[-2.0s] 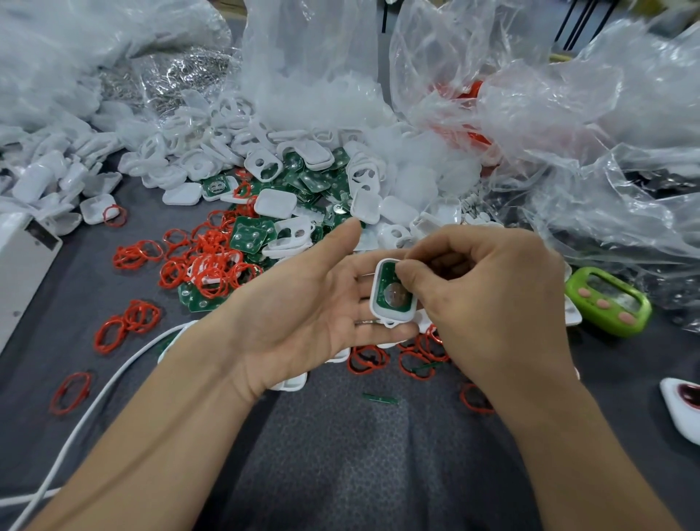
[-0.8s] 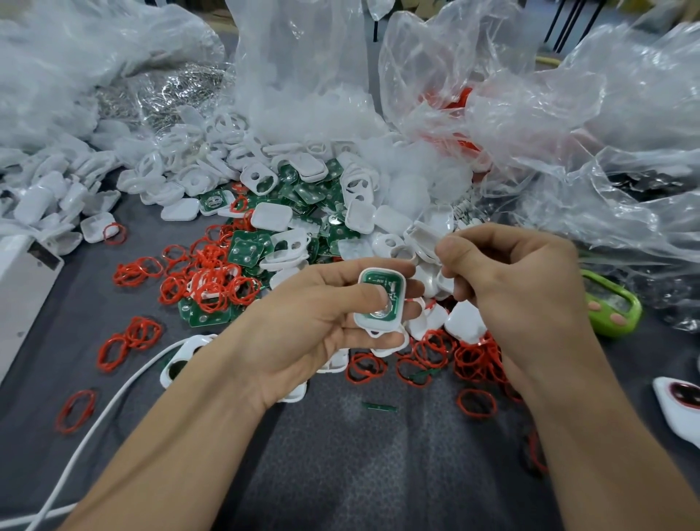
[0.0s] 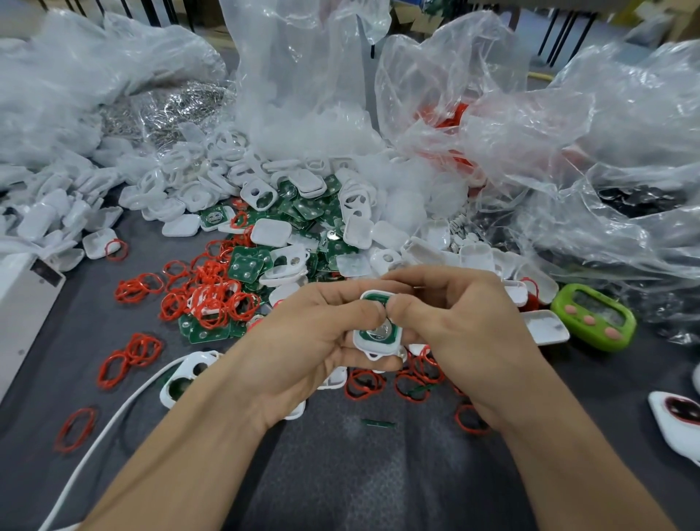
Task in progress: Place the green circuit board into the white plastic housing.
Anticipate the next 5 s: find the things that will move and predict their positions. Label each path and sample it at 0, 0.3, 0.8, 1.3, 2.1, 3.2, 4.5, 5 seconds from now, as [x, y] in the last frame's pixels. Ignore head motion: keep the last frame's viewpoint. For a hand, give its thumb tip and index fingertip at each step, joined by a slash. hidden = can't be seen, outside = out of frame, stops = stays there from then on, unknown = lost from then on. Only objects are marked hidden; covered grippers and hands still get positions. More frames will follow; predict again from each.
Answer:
white plastic housing with red-ringed black button: [377, 325] [376, 329] [378, 329] [384, 325] [385, 327] [372, 314] [362, 312] [360, 301]
green circuit board with coin battery: [378, 322] [378, 327] [378, 326] [386, 325] [386, 327] [372, 310] [363, 308] [360, 298]
left hand: [382, 313]/[409, 300] [386, 321]/[414, 307] [387, 319]/[412, 309] [396, 318]/[420, 302] [387, 341]/[424, 308] [370, 330]/[404, 296] [369, 312]/[392, 291] [349, 260]/[380, 276]
right hand: [389, 300]/[371, 275] [387, 309]/[373, 280] [386, 307]/[373, 280] [384, 300]/[376, 286] [379, 301]/[372, 282] [432, 279]/[419, 268] [444, 274]/[433, 264] [465, 268]/[451, 257]

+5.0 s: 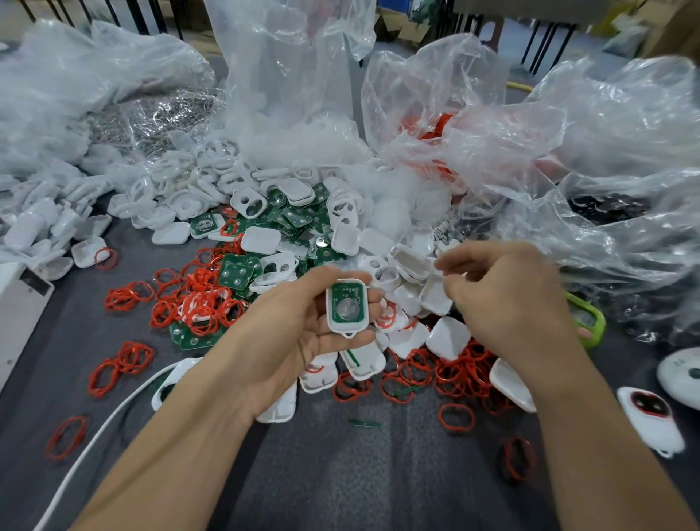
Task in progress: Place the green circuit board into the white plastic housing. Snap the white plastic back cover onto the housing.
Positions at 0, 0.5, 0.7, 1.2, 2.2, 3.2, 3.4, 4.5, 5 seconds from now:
plain white plastic back cover: [435, 294] [439, 290] [422, 285] [387, 276] [390, 286] [356, 294] [358, 295] [359, 300] [346, 299]
left hand: [337, 267]/[367, 282] [322, 260]/[364, 277] [332, 262]/[371, 281] [342, 270]/[379, 282] [347, 275]/[380, 280] [333, 259]/[378, 264] [350, 299]/[380, 270] [357, 306]/[383, 277] [359, 303]/[380, 277]
right hand: [447, 273]/[434, 264] [442, 274]/[438, 261] [416, 276]/[429, 269] [404, 290]/[403, 276] [385, 288]/[377, 291] [359, 320]/[353, 290] [360, 322]/[352, 283] [354, 325]/[349, 278] [356, 307]/[356, 267]

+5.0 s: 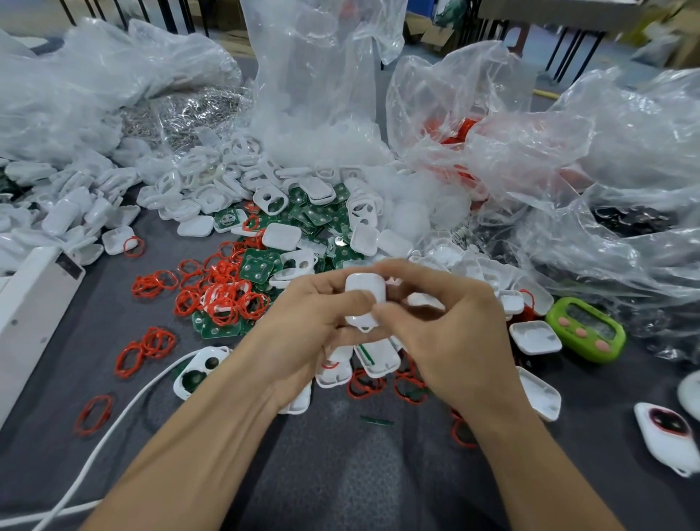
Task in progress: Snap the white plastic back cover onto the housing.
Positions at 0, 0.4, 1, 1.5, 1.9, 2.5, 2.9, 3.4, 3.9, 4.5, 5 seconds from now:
white plastic housing with red-ringed black button: [364, 302] [372, 307] [372, 308] [370, 282] [381, 291] [380, 296] [377, 299] [386, 291] [399, 308] [386, 301] [394, 299]
plain white plastic back cover: [364, 298] [372, 303] [372, 305] [370, 278] [381, 289] [381, 293] [377, 297] hidden hidden hidden hidden
left hand: [376, 303]/[398, 278] [382, 308]/[400, 288] [382, 310]/[407, 289] [380, 270]/[396, 256] [373, 292]/[378, 259] [368, 282]/[368, 264] [372, 305]/[376, 276] [374, 268]/[382, 263] [375, 286]/[400, 265] [381, 299]/[403, 287] [391, 294]/[407, 285]
right hand: [373, 306]/[376, 267] [386, 287]/[372, 279] [385, 289]/[377, 273] [372, 301]/[366, 299] [390, 291]/[384, 282] [392, 301]/[388, 274] [392, 305]/[387, 280] [386, 290]/[374, 298] [392, 302]/[363, 326] [385, 310]/[361, 302] [383, 326]/[360, 318]

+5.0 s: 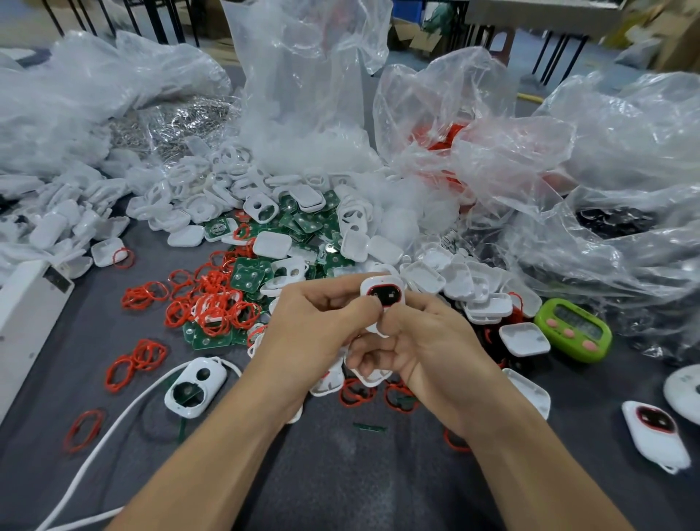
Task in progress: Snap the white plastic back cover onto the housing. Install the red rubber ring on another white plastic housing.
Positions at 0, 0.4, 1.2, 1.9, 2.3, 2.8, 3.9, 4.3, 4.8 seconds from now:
white plastic housing with red-ringed black button: [383, 304] [377, 305] [379, 307] [382, 304] [513, 349] outside [667, 424] stops
left hand: [380, 300]/[396, 290] [381, 293]/[390, 291] [376, 301]/[395, 294] [385, 291]/[389, 284] [508, 330]/[523, 313] [660, 462]/outside [389, 282]/[381, 243] [381, 284]/[377, 255] [305, 259]/[306, 204]
right hand: [372, 332]/[348, 325] [368, 332]/[342, 316] [368, 319]/[338, 317] [372, 332]/[349, 317] [531, 344]/[521, 344] outside [454, 290]/[455, 256] [466, 277]/[447, 253] [374, 277]/[368, 255]

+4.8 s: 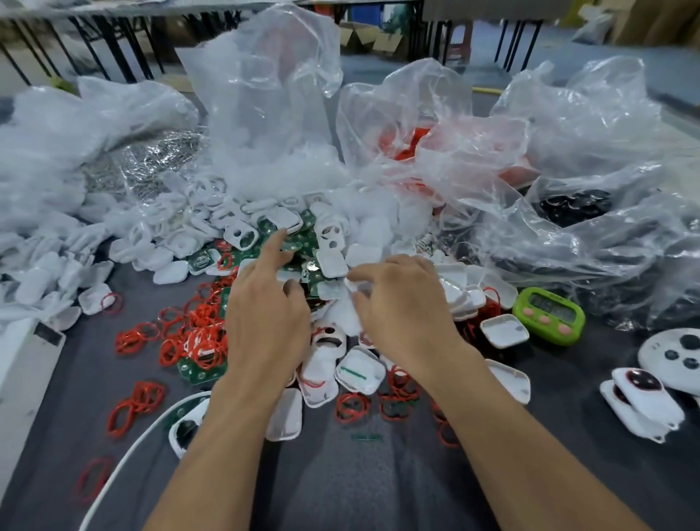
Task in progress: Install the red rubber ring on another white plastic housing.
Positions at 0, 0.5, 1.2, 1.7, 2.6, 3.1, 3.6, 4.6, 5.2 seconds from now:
empty white plastic housing with cutouts: hidden hidden [359, 273] [296, 250] [322, 268] [331, 279] [334, 277] [360, 290] [352, 298]
red rubber ring: hidden [358, 337] [358, 337] [358, 337] [358, 337] [357, 349] [362, 328] [375, 277] [375, 287]
white plastic cover with green strip inside: [360, 371] [360, 371] [360, 371] [360, 371] [360, 371] [367, 412] [363, 420] stops
left hand: [289, 282]/[282, 229] [321, 287]/[325, 246] [334, 259]/[354, 254] [276, 234]/[310, 224] [311, 242]/[340, 242] [322, 253]/[347, 250] [327, 251]/[350, 249] [364, 294]/[370, 258] [358, 280]/[368, 268]
right hand: [356, 290]/[349, 269] [411, 289]/[399, 269] [356, 289]/[353, 302] [381, 255]/[376, 280] [355, 352]/[359, 340] [366, 354]/[361, 356] [380, 299]/[376, 304] [392, 270]/[387, 266] [389, 293]/[382, 289]

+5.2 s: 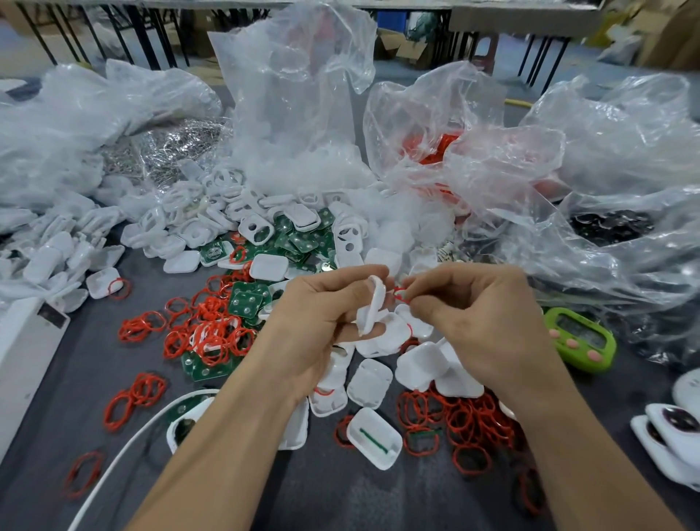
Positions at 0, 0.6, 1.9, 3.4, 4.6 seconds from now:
empty white plastic housing with cutouts: [371, 304] [379, 295] [384, 289] [393, 307] [403, 322]
red rubber ring: [400, 296] hidden [395, 281] [404, 296] [407, 309]
left hand: [378, 286]/[390, 274] [375, 282]/[382, 268] [399, 319]/[395, 248] [407, 330]/[399, 279] [395, 307]/[416, 293]
right hand: [410, 303]/[404, 298] [384, 301]/[388, 284] [386, 299]/[394, 288] [392, 317]/[399, 280] [399, 320]/[411, 293]

